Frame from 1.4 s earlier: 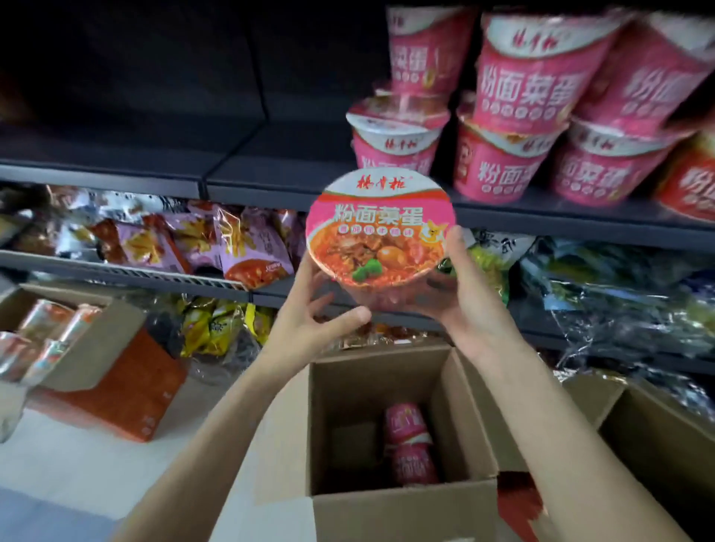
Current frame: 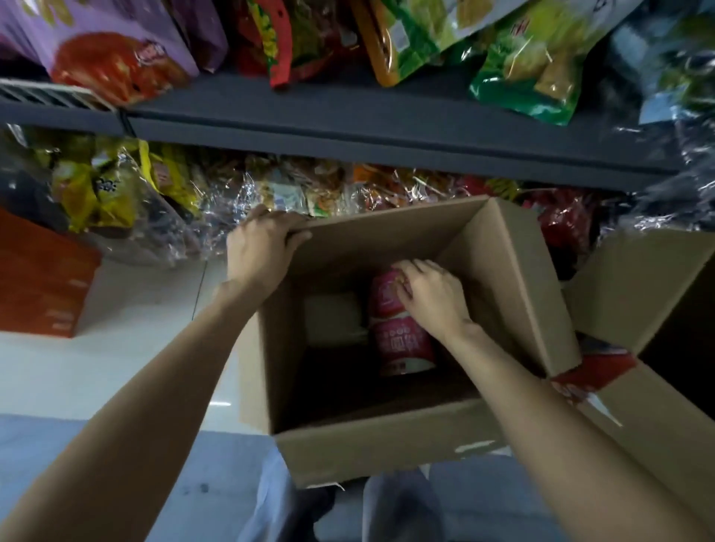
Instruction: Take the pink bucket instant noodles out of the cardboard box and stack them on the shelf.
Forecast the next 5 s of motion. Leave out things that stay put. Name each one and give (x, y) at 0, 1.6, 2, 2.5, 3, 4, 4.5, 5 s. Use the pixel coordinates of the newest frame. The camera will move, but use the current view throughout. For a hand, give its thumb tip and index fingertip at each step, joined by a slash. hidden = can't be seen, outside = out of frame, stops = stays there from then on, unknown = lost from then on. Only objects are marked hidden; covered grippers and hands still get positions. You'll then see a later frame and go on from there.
pink noodle bucket: (390, 293) (390, 295) (389, 284) outside hidden hidden hidden hidden
pink noodle bucket: (402, 344) (402, 344) (402, 344) (402, 344) (402, 344) (402, 344) (383, 337) (389, 336)
cardboard box of pink noodles: (397, 335) (392, 357) (392, 336) hidden hidden (419, 338) (403, 363) (399, 358)
left hand: (306, 229)/(301, 216) (318, 248)/(315, 238) (322, 234)/(316, 203) outside unknown
right hand: (399, 287)/(396, 272) (363, 315)/(381, 271) (368, 306)/(409, 247) unknown

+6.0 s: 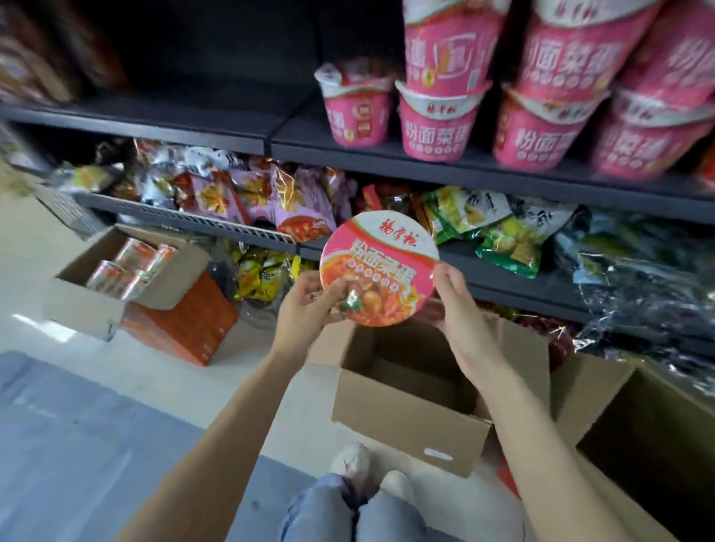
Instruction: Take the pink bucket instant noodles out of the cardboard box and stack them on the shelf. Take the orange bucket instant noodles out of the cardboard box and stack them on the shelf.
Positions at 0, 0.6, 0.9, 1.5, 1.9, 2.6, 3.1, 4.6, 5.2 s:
pink noodle bucket: (380, 268) (324, 29) (344, 30) (334, 47) stops
orange noodle bucket: (135, 255) (135, 255) (135, 255) (135, 255) (135, 255) (135, 255) (134, 255) outside (82, 86)
orange noodle bucket: (162, 260) (162, 260) (162, 260) (162, 260) (162, 260) (162, 260) (160, 258) outside (40, 34)
left hand: (341, 278)/(334, 278) (274, 33)/(278, 24) outside (155, 70)/(178, 78) outside (86, 248)/(92, 246) (137, 260)/(125, 238) (21, 126)/outside (86, 90)/(61, 56)
right hand: (431, 266)/(425, 260) (316, 58)/(375, 9) (346, 47)/(385, 7) (244, 72)/(247, 67) (73, 182)/(77, 182) (134, 255)/(160, 251) (149, 259)/(187, 250) outside (49, 45)/(69, 12)

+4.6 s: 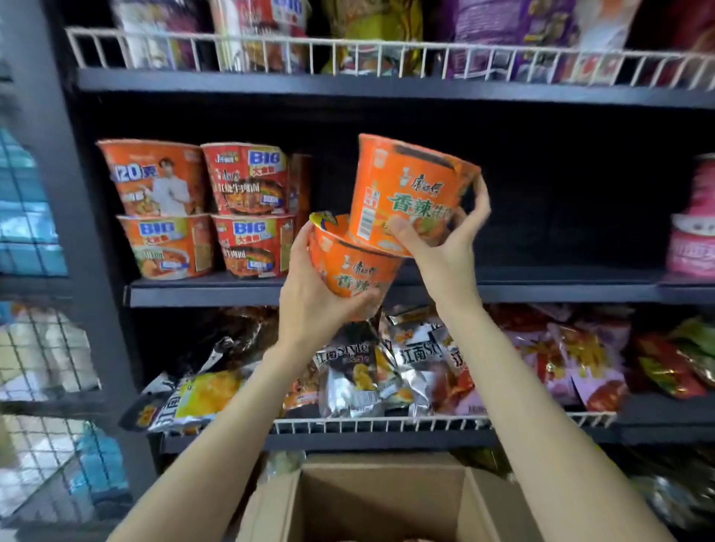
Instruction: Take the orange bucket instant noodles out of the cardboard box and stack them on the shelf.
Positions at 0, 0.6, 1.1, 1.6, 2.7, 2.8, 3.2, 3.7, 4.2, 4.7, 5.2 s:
orange noodle bucket: (352, 266) (359, 245) (354, 236) stops
orange noodle bucket: (411, 196) (364, 182) (361, 183) (354, 185) stops
orange noodle bucket: hidden hidden hidden hidden outside outside outside (373, 352) (404, 250) (410, 246) (411, 235)
orange noodle bucket: hidden hidden hidden hidden outside outside outside (477, 320) (483, 189) (418, 182) (413, 185)
left hand: (381, 291)/(312, 221) (370, 248)/(320, 214) (334, 261)/(331, 257) (326, 261)/(326, 262) (351, 514)/(353, 492) (361, 526)/(354, 493) outside/(358, 495) (377, 392)/(360, 314) (403, 294)/(405, 217) (384, 251)/(366, 220) (356, 260)/(351, 255)
right hand: (391, 221)/(470, 179) (357, 196)/(404, 164) (363, 228)/(369, 203) (360, 240)/(361, 223) (417, 519)/(418, 505) (407, 529)/(421, 499) (397, 540)/(423, 495) (491, 318)/(528, 287) (471, 188)/(531, 160) (395, 218)/(456, 169) (399, 240)/(435, 197)

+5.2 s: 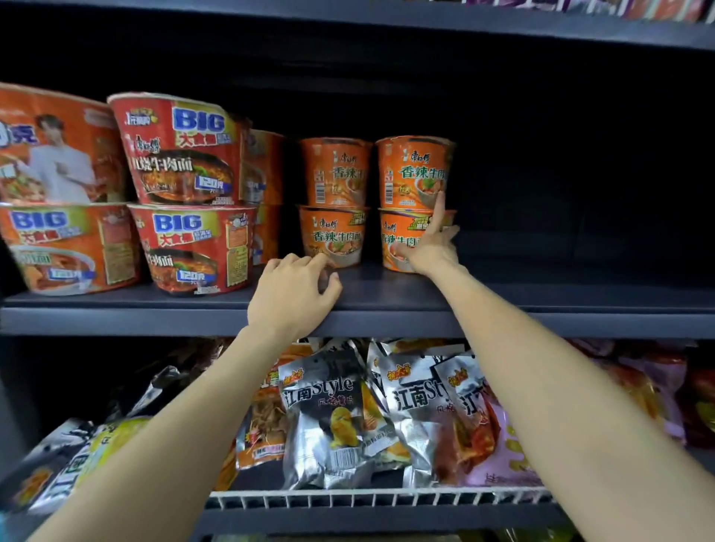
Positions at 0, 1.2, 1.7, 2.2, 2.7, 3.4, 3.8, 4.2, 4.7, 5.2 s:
orange noodle bucket: (414, 173) hidden hidden hidden hidden hidden hidden hidden (425, 111) (425, 111)
orange noodle bucket: outside outside outside outside outside outside outside outside (358, 512) (442, 243)
orange noodle bucket: outside outside outside outside outside outside outside outside (430, 403) (523, 91)
left hand: (333, 272)/(329, 266) outside outside outside outside outside outside outside outside/(273, 415) (503, 275)/(367, 178)
right hand: (395, 247)/(443, 193) outside outside outside outside outside outside outside/(465, 541) (559, 338)/(530, 306) (454, 166)/(672, 8)

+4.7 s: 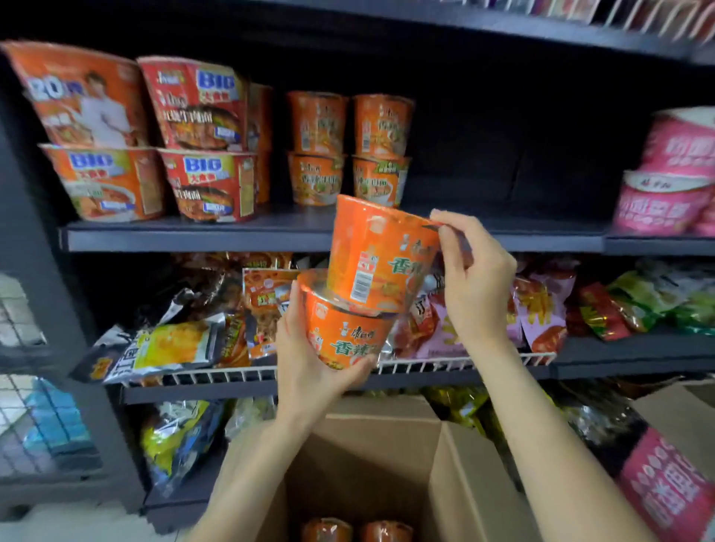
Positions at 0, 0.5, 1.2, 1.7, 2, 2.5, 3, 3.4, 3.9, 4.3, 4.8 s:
orange noodle bucket: (346, 324) (397, 180) (389, 190) stops
orange noodle bucket: (382, 255) (432, 96) (396, 128) stops
orange noodle bucket: outside outside outside outside outside outside (323, 471) (296, 461) (303, 461) (298, 461) (309, 434)
orange noodle bucket: outside outside outside outside outside outside outside outside outside (359, 534) (393, 387)
cardboard box of orange noodles: (363, 475) (363, 475) (363, 475) (369, 525) outside outside outside stops
left hand: (377, 356)/(297, 279) (431, 200)/(348, 136) (385, 192)/(350, 156) (295, 429)/(270, 407) (278, 455)/(282, 433) (271, 471)/(273, 435) (328, 457)/(289, 412) (319, 471)/(258, 405) (318, 469)/(260, 410) (315, 465)/(258, 408) (332, 454)/(296, 372)
right hand: (448, 227)/(437, 213) (400, 132)/(519, 43) (403, 172)/(414, 142) (387, 419)/(378, 417) (351, 511)/(347, 484) (324, 537)/(323, 537) (349, 427)/(342, 421) (357, 474)/(353, 464) (357, 539)/(354, 539) (371, 493)/(370, 492) (414, 308)/(412, 313)

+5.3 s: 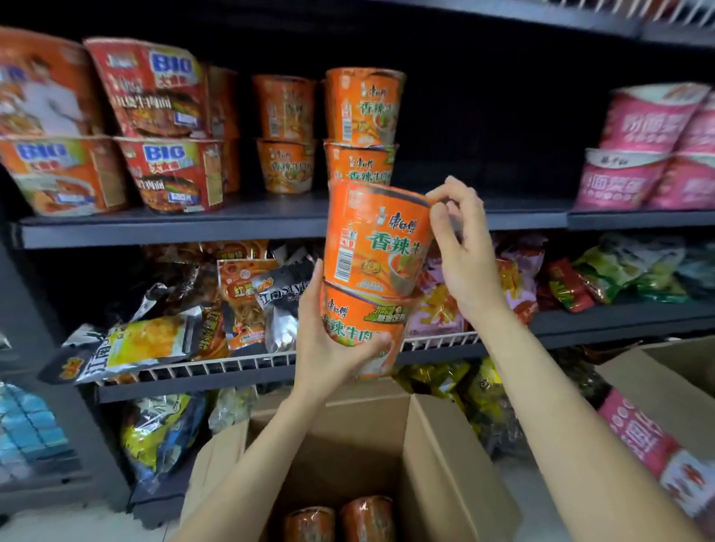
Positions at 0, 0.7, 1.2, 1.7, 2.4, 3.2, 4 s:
orange noodle bucket: (363, 330) (449, 175) (415, 172) (420, 167) hidden hidden hidden
orange noodle bucket: (380, 238) (485, 95) (429, 112) (423, 115) hidden hidden hidden
cardboard box of orange noodles: (346, 469) (346, 469) (346, 469) (346, 469) (360, 525) outside (386, 504)
left hand: (390, 331)/(322, 260) (461, 180)/(415, 118) (372, 198)/(371, 162) (362, 194)/(364, 176) (299, 423)/(293, 409) (324, 446)/(314, 441) (315, 428)/(312, 424)
right hand: (424, 208)/(421, 193) (439, 136)/(530, 76) (402, 139)/(447, 104) (423, 188)/(429, 161) (409, 413)/(402, 390) (357, 505)/(360, 488) (314, 527)/(342, 475)

